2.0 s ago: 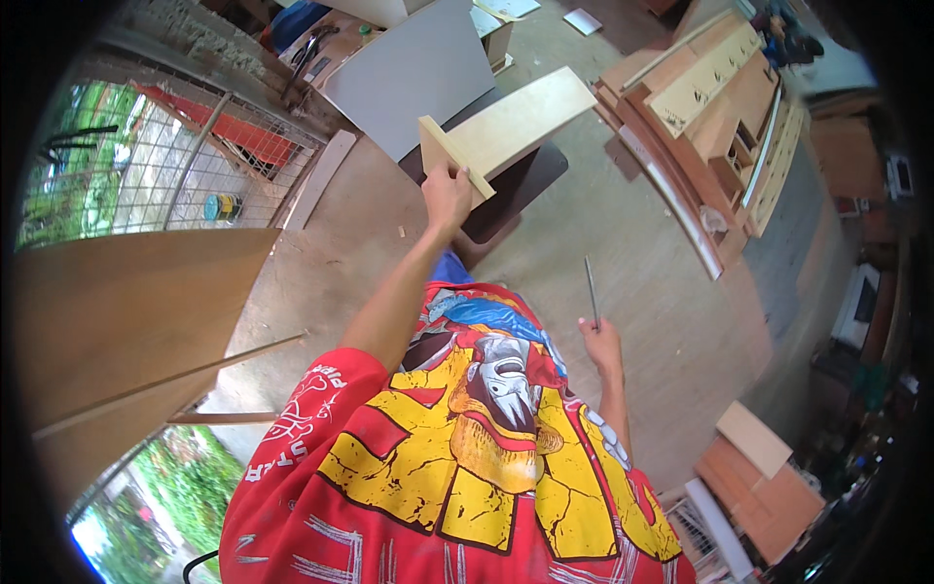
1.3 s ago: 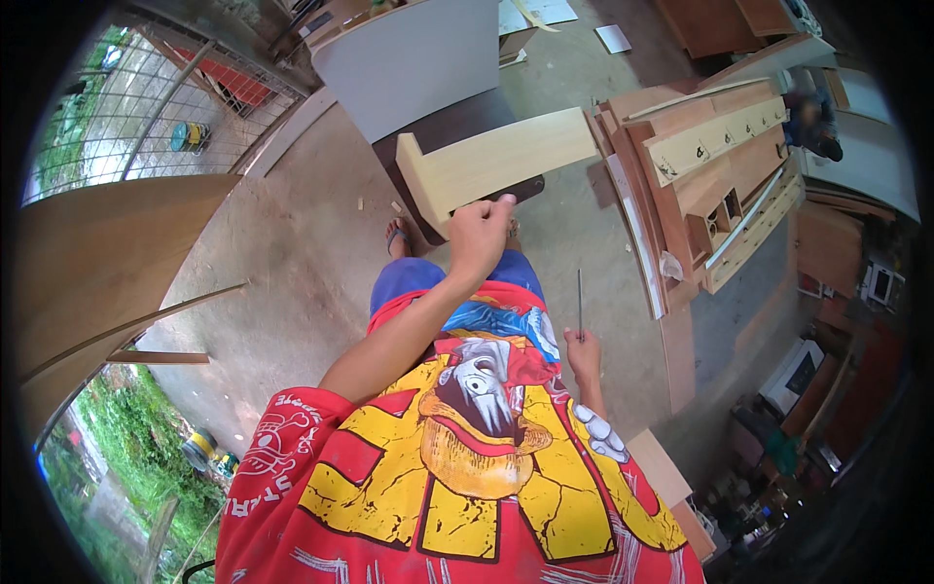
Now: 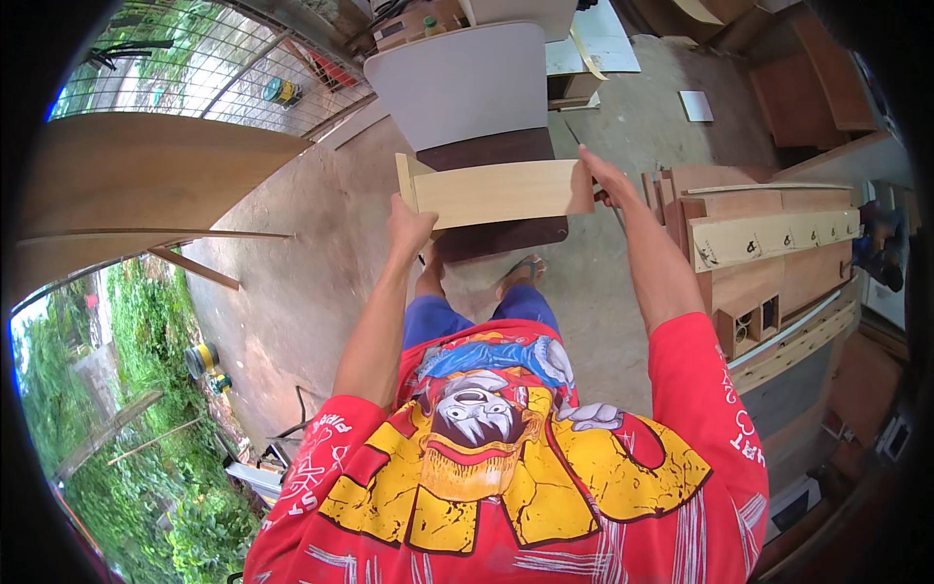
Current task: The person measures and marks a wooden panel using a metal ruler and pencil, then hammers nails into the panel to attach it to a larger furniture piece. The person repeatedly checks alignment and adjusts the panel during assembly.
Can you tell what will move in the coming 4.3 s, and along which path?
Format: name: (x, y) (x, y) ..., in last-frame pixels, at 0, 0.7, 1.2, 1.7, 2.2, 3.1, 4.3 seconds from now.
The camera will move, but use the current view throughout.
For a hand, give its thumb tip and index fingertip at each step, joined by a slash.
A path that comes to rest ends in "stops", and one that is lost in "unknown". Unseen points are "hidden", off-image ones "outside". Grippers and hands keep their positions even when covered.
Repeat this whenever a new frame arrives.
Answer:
light wooden drawer: (496, 193) (501, 214) (499, 228) (473, 217) (465, 210) (439, 200) (484, 186)
steel ruler: (604, 193) (604, 258) (524, 341) (475, 320) (481, 309) (544, 316) (578, 267)
left hand: (432, 208)/(406, 191) (418, 227)/(424, 192) (440, 164)/(475, 149) (437, 151)/(475, 140) (429, 142)/(469, 128) (405, 141)/(407, 127) (475, 185)/(461, 174)
right hand: (580, 144)/(580, 171) (596, 212)/(584, 242) (559, 300)/(529, 311) (517, 294)/(492, 291) (515, 287)/(489, 283) (544, 301)/(548, 293) (573, 322)/(577, 322)

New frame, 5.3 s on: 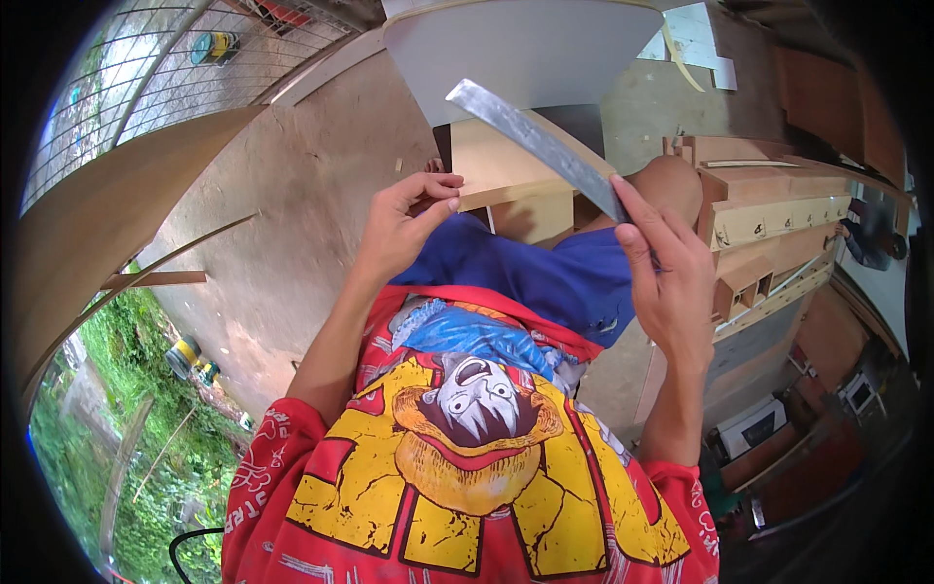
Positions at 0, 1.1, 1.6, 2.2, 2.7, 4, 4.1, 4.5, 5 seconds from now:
steel ruler: (547, 150) (580, 153) (582, 156) (534, 201) (526, 212) (528, 210) stops
left hand: (452, 201)/(453, 195) (466, 214)/(453, 191) (462, 205)/(461, 181) (458, 202)/(451, 162) (459, 198)/(477, 185) (454, 203)/(475, 190) (454, 201)/(475, 188) (459, 187)/(472, 188) (478, 164)/(458, 178)
right hand: (617, 220)/(621, 183) (627, 204)/(633, 190) (627, 218)/(632, 201) (589, 234)/(590, 213) (566, 226)/(570, 220) (571, 220)/(572, 205) (568, 215)/(571, 199) (585, 230)/(627, 227) (581, 220)/(629, 233)

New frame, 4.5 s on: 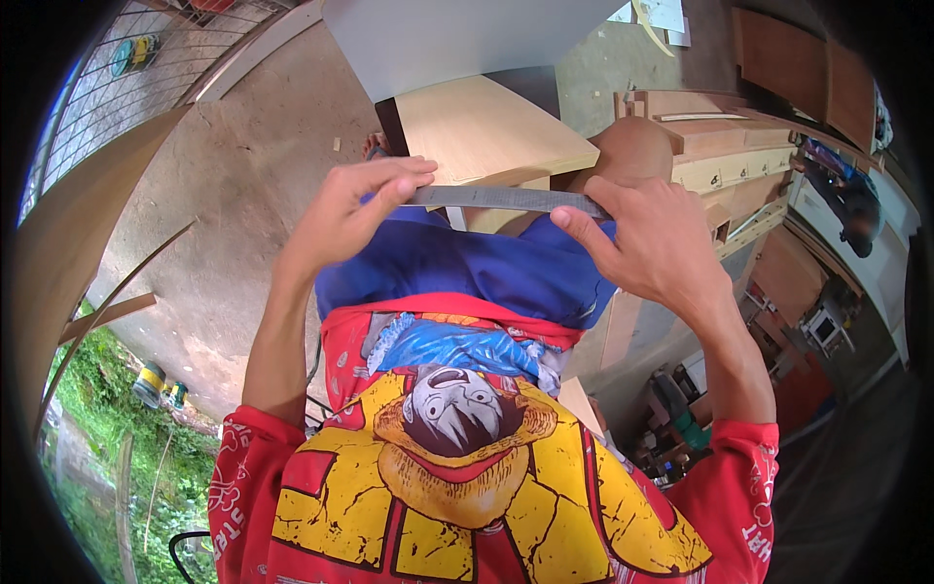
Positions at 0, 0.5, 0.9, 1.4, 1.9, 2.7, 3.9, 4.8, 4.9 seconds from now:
steel ruler: (499, 197) (496, 189) (495, 179) (598, 113) (630, 166) (551, 180) (557, 162) (561, 156) (595, 125)
left hand: (407, 172)/(420, 169) (422, 139)/(400, 155) (420, 141)/(396, 158) (434, 141)/(426, 136) (466, 151)/(455, 154) (471, 198)/(483, 164) (473, 195)/(497, 150) (489, 183)/(510, 135) (510, 146)/(522, 83)
right hand: (559, 213)/(600, 204) (553, 201)/(601, 209) (543, 183)/(589, 188) (653, 145)/(677, 168) (701, 209)/(719, 232) (601, 197)/(632, 197) (619, 172)/(640, 172) (613, 157)/(628, 159) (661, 155)/(678, 164)

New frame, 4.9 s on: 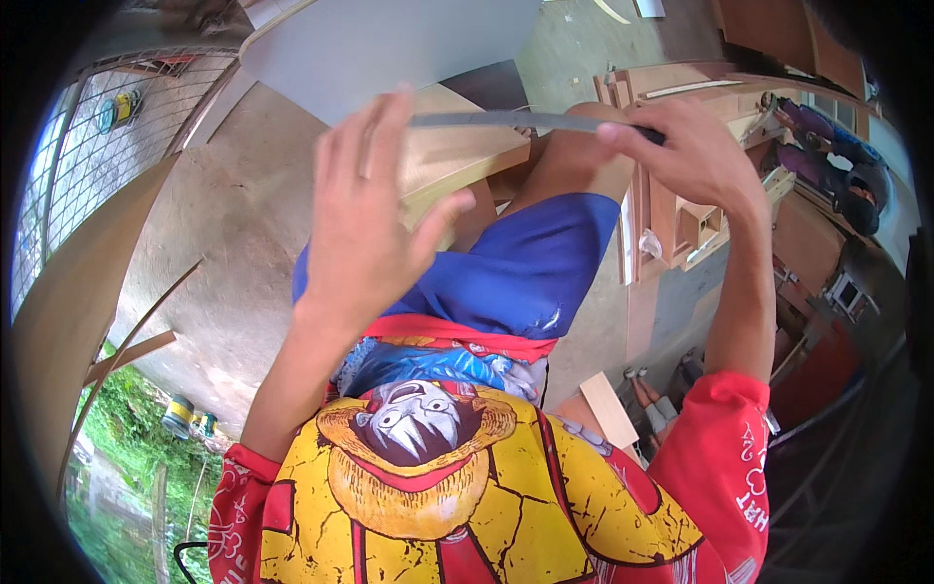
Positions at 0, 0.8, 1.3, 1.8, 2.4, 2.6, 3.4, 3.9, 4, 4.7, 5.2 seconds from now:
steel ruler: (528, 120) (659, 149) (631, 165) (634, 165) (601, 160) (590, 153) (630, 180) (560, 111) (545, 137) (516, 157) (513, 158)
left hand: (424, 166)/(418, 102) (520, 74)/(512, 71) (493, 153)/(495, 128) (497, 128)/(493, 116) (472, 95)/(465, 94) (466, 85)/(459, 84) (505, 69)/(511, 47) (467, 149)/(469, 120) (475, 148)/(477, 111) (442, 191)/(468, 141) (442, 197)/(468, 146)
right hand: (601, 138)/(632, 143) (658, 193)/(606, 222) (626, 194)/(583, 212) (626, 195)/(594, 209) (578, 226)/(551, 237) (563, 217)/(535, 231) (597, 234)/(568, 229) (626, 152)/(633, 147) (604, 164)/(615, 153) (573, 166)/(588, 150) (573, 164)/(586, 147)

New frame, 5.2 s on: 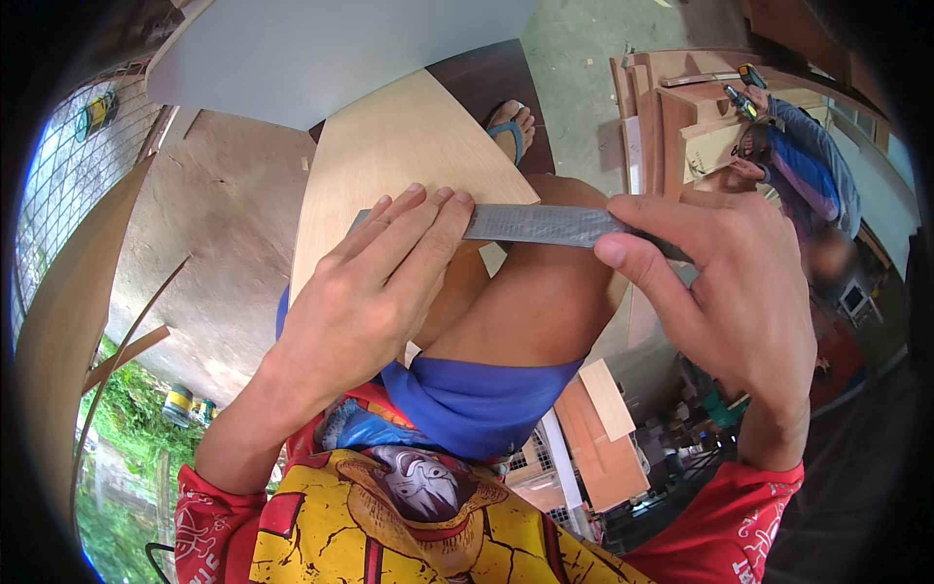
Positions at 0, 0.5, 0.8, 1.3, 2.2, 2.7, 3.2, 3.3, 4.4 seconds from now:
steel ruler: (525, 223) (522, 221) (520, 221) (518, 225) (672, 189) (673, 209) (682, 192) (682, 191) (287, 248)
left hand: (423, 263)/(460, 195) (428, 267)/(459, 193) (423, 266)/(458, 196) (418, 260)/(455, 193) (512, 192)/(524, 160) (520, 88)/(509, 91) (470, 171)/(466, 167) (430, 181)/(426, 178) (268, 346)/(249, 290)
right hand: (612, 252)/(634, 214) (611, 246)/(632, 212) (610, 243)/(632, 211) (606, 245)/(631, 218) (681, 311)/(670, 284) (661, 320)/(652, 292) (657, 314)/(646, 283) (654, 314)/(644, 279) (443, 199)/(446, 187)

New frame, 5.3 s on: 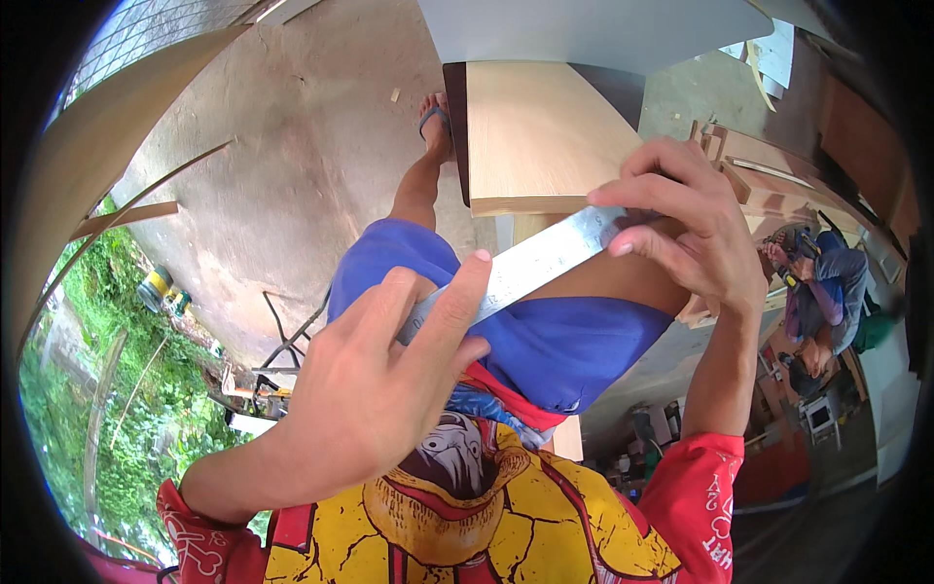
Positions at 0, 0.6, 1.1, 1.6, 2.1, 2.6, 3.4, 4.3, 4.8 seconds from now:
steel ruler: (518, 269) (490, 223) (487, 221) (483, 221) (491, 222) (490, 215) (483, 225) (835, 285) (628, 376)
left hand: (466, 329)/(476, 260) (413, 297)/(443, 225) (405, 286)/(430, 222) (402, 273)/(425, 216) (413, 277)/(440, 220) (417, 267)/(428, 224) (433, 269)/(421, 227) (461, 189)/(459, 179) (451, 153)/(458, 153)
right hand: (606, 246)/(595, 198) (559, 211)/(530, 181) (561, 212)/(534, 182) (552, 207)/(535, 183) (569, 204)/(549, 181) (561, 203)/(549, 178) (557, 210)/(549, 175) (784, 320)/(781, 311) (595, 390)/(589, 386)

